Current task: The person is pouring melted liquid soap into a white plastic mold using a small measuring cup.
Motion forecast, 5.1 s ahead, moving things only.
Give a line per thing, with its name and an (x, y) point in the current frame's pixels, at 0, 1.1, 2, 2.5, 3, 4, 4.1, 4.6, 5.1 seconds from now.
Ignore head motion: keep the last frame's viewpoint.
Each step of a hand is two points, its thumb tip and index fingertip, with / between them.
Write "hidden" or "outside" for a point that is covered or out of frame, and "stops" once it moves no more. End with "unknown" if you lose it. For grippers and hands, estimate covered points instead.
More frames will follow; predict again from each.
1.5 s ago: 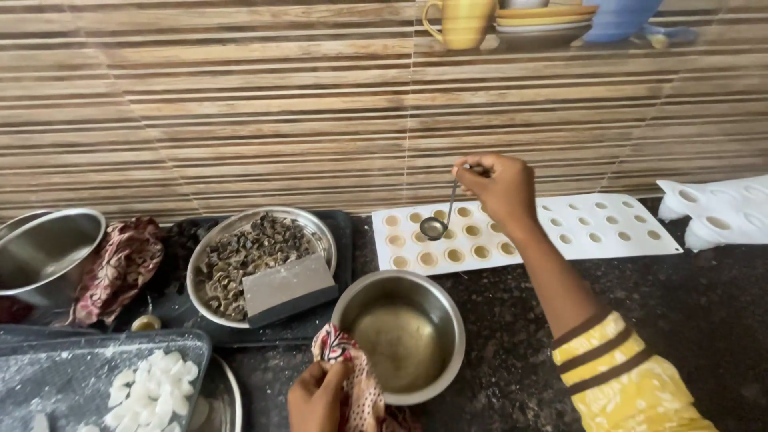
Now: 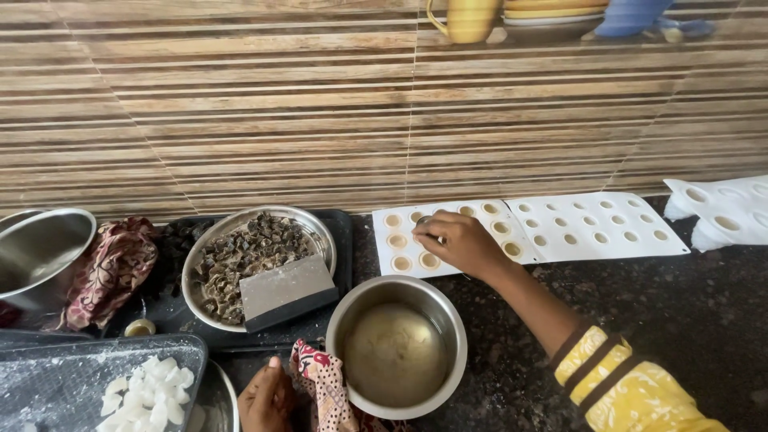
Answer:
small steel measuring spoon: (427, 226) (414, 288) (397, 324) (408, 311) (418, 284) (449, 244) (451, 240) (446, 239) (430, 253)
red and cream patterned cloth: (326, 386) (337, 419) (336, 421) (337, 417) (334, 407) (331, 394) stops
left hand: (271, 363)/(274, 395) (304, 366)/(294, 355) (305, 365)/(302, 359) stops
right hand: (418, 241)/(416, 233) (453, 269)/(450, 264) (412, 312)/(410, 305) (428, 278)/(426, 267) (436, 247)/(435, 235) (471, 203)/(471, 197) (471, 199)/(471, 194) (451, 213)/(453, 203) (433, 250)/(431, 243)

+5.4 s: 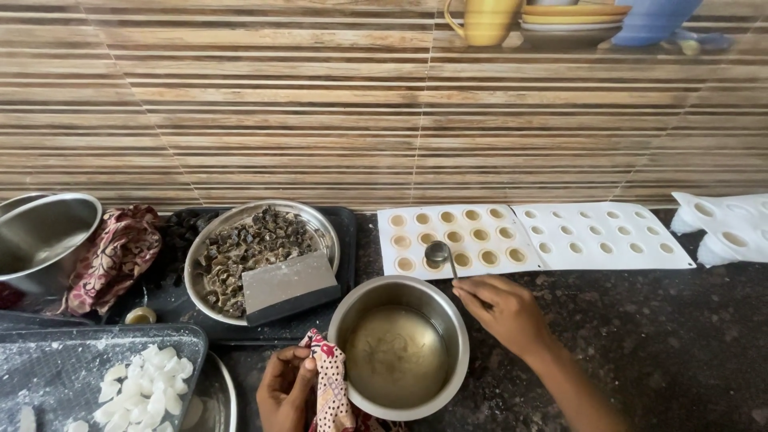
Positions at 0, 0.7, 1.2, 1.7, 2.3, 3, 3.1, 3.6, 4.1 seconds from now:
small steel measuring spoon: (445, 258) (457, 263) (438, 273) (421, 323) (412, 326) (436, 324) (435, 309) (443, 278) (455, 263)
red and cream patterned cloth: (331, 389) (334, 390) (339, 399) (338, 406) (337, 405) (334, 399) stops
right hand: (459, 296)/(457, 286) (486, 322)/(485, 306) (508, 311)/(505, 299) (460, 339)/(456, 326) (452, 340)/(446, 328) (458, 277)/(455, 267) (458, 260)/(455, 250) (461, 229)/(459, 214) (474, 214)/(474, 201)

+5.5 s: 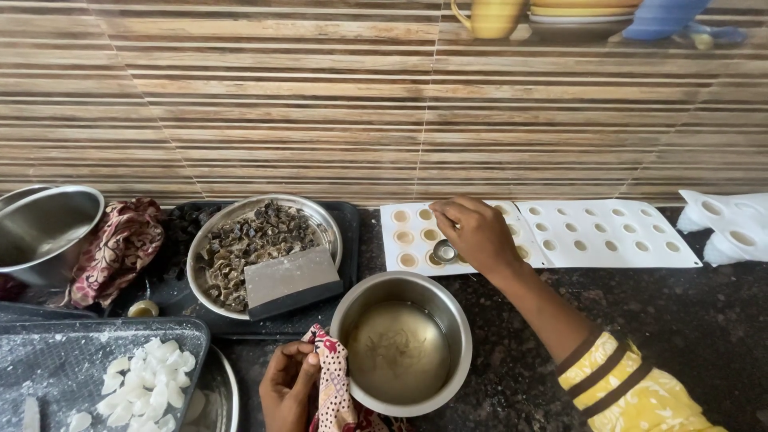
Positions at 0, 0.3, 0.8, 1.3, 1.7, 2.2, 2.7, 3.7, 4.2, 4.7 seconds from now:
small steel measuring spoon: (449, 244) (449, 244) (435, 258) (412, 316) (413, 318) (409, 296) (418, 227) (414, 191) (411, 196) (411, 197)
right hand: (436, 217)/(435, 210) (439, 210)/(438, 208) (463, 211)/(459, 205) (414, 288)/(411, 272) (412, 293)/(412, 278) (428, 250)/(424, 239) (435, 168)/(433, 157) (416, 158)/(417, 152) (409, 171)/(411, 165) (409, 179)/(409, 170)

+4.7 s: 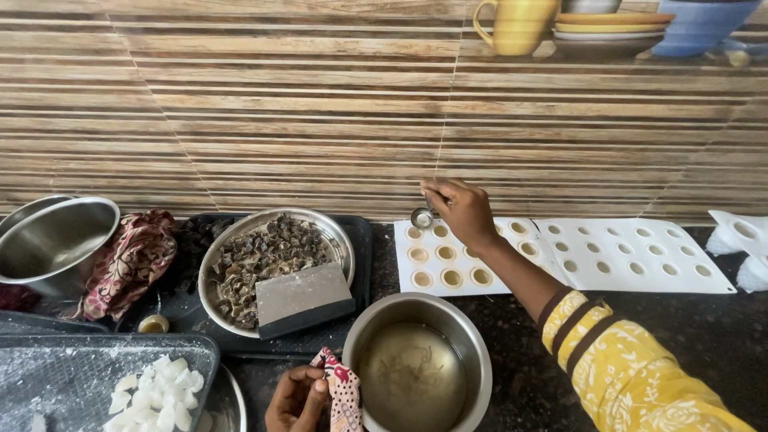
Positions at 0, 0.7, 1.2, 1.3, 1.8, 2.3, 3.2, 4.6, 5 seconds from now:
small steel measuring spoon: (426, 214) (421, 220) (432, 245) (438, 245) (438, 230) (445, 318) (418, 337) (432, 232) (427, 236)
red and cream patterned cloth: (343, 396) (344, 399) (343, 401) (342, 402) (340, 405) (337, 412) (343, 418) (343, 404) (342, 407)
right hand: (424, 195)/(424, 185) (426, 237)/(425, 228) (467, 283)/(466, 275) (473, 283)/(473, 275) (471, 262)/(472, 255) (480, 294)/(479, 287) (433, 331)/(430, 318) (439, 196)/(440, 190) (427, 210)/(428, 199)

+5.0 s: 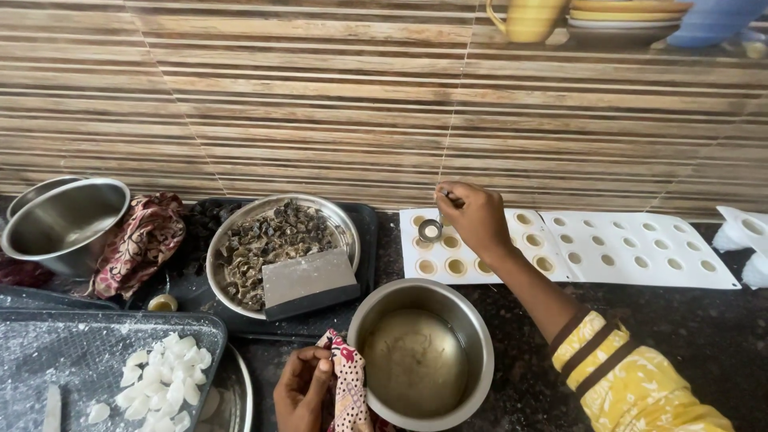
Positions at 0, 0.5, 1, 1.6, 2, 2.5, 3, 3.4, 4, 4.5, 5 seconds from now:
small steel measuring spoon: (436, 224) (431, 230) (429, 233) (438, 244) (456, 239) (436, 323) (442, 335) (435, 337) (441, 358) (445, 271) (445, 241)
red and cream patterned cloth: (349, 389) (350, 389) (350, 387) (350, 386) (348, 386) (353, 398) (363, 422) (370, 419) (359, 418) (351, 398) (350, 383)
left hand: (327, 360)/(327, 353) (329, 358)/(329, 353) (329, 358)/(329, 353) (327, 358)/(328, 353) (326, 357)/(326, 351) (332, 357)/(331, 351) (346, 398)/(345, 371) (369, 397)/(365, 379) (352, 394)/(356, 382) (337, 388)/(342, 370) (336, 386)/(340, 366)
right hand: (437, 198)/(438, 188) (428, 217)/(429, 207) (433, 241)/(432, 234) (458, 283)/(458, 277) (495, 261)/(494, 256) (495, 329)/(492, 317) (470, 349)/(469, 336) (469, 344)/(466, 331) (476, 320)/(473, 312) (479, 218)/(477, 213) (456, 206)/(457, 200)

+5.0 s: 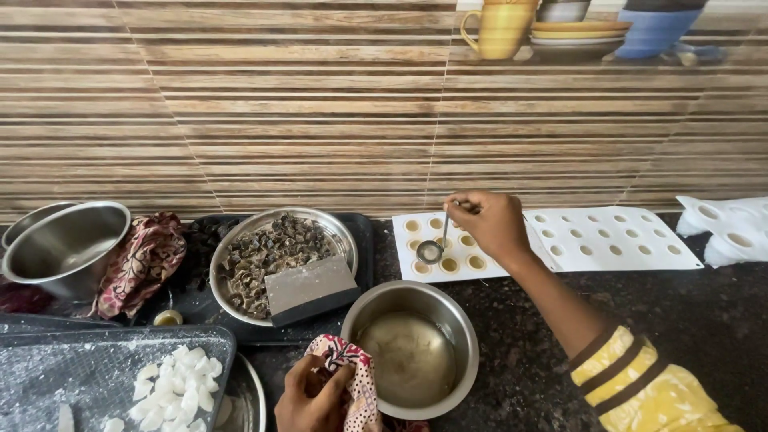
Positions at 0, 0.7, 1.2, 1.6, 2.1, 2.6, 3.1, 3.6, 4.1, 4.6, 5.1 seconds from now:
small steel measuring spoon: (440, 240) (435, 246) (426, 254) (437, 262) (442, 270) (456, 254) (417, 325) (419, 331) (437, 322) (442, 271) (452, 257)
red and cream patterned cloth: (358, 384) (360, 386) (360, 386) (359, 388) (359, 389) (358, 397) (361, 407) (359, 409) (359, 404) (357, 393) (353, 385)
right hand: (448, 207)/(448, 201) (435, 230)/(435, 220) (429, 252)/(429, 245) (447, 279)/(443, 270) (474, 317)/(473, 310) (510, 278)/(506, 275) (455, 339)/(453, 331) (449, 341)/(446, 331) (466, 275)/(460, 271) (464, 228)/(462, 220) (475, 210)/(473, 205)

